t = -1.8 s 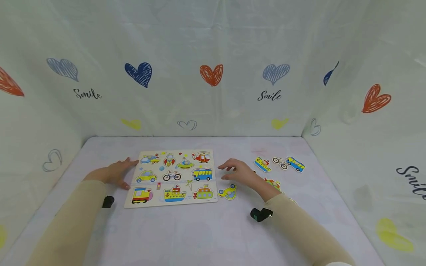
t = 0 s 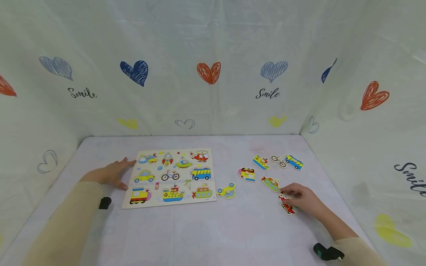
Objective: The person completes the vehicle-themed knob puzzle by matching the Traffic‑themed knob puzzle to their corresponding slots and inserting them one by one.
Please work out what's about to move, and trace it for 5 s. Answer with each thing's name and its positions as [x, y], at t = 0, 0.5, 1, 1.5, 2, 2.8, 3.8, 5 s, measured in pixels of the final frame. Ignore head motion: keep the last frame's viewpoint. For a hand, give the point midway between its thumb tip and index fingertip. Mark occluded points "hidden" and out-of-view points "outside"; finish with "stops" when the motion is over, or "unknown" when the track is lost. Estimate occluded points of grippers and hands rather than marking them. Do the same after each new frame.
red helicopter puzzle piece: [287, 203] [287, 203] [287, 203] [286, 200] [268, 191] [242, 179] [210, 163] [198, 156]
right hand: [280, 197] [285, 204] [285, 204] [284, 200] [267, 193] [239, 179] [207, 162] [196, 155]

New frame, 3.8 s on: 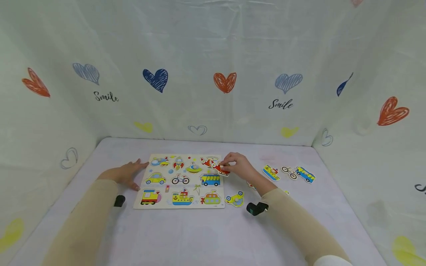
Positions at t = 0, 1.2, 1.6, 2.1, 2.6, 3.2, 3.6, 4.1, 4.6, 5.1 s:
red helicopter puzzle piece: [220, 168] [209, 161] stops
right hand: [218, 168] [206, 160] [206, 161] [206, 161] [206, 161] [209, 163] [214, 170] [221, 184] [229, 197] [234, 203]

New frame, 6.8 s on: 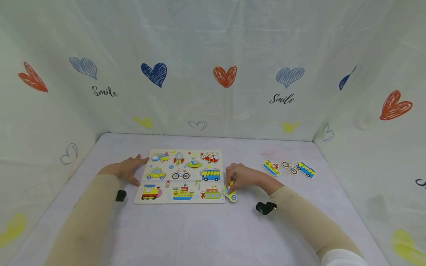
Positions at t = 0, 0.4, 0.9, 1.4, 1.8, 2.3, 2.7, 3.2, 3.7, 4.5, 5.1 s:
yellow car puzzle piece: [230, 192] [217, 190] [198, 188] [178, 181] [169, 174] [157, 173] stops
right hand: [226, 193] [215, 188] [197, 187] [177, 181] [168, 174] [158, 170] [154, 171] stops

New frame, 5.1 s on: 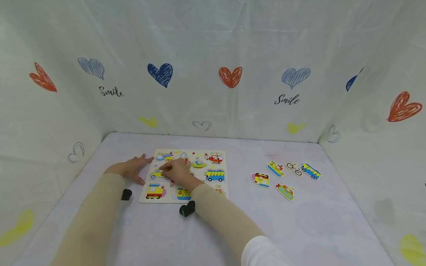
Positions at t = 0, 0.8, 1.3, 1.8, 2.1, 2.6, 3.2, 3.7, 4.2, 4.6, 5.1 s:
right hand: [156, 172] [155, 172] [156, 174] [172, 168] [184, 167] [201, 170] [231, 170] [259, 168] [278, 170] [294, 167] [296, 167]

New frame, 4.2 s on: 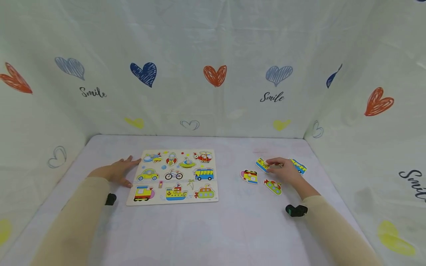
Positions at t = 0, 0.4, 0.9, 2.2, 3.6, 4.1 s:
bicycle puzzle piece: [282, 165] [282, 165] [281, 165] [277, 163] [231, 166] [210, 171]
right hand: [266, 167] [281, 163] [283, 163] [277, 162] [228, 164] [207, 170]

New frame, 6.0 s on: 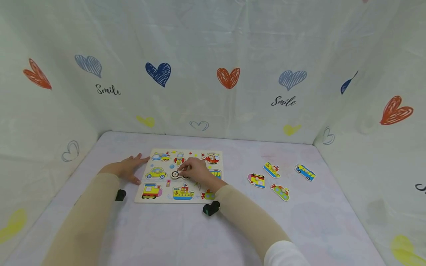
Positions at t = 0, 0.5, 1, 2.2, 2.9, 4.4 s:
right hand: [175, 173] [175, 175] [176, 175] [192, 168] [214, 173] [287, 175]

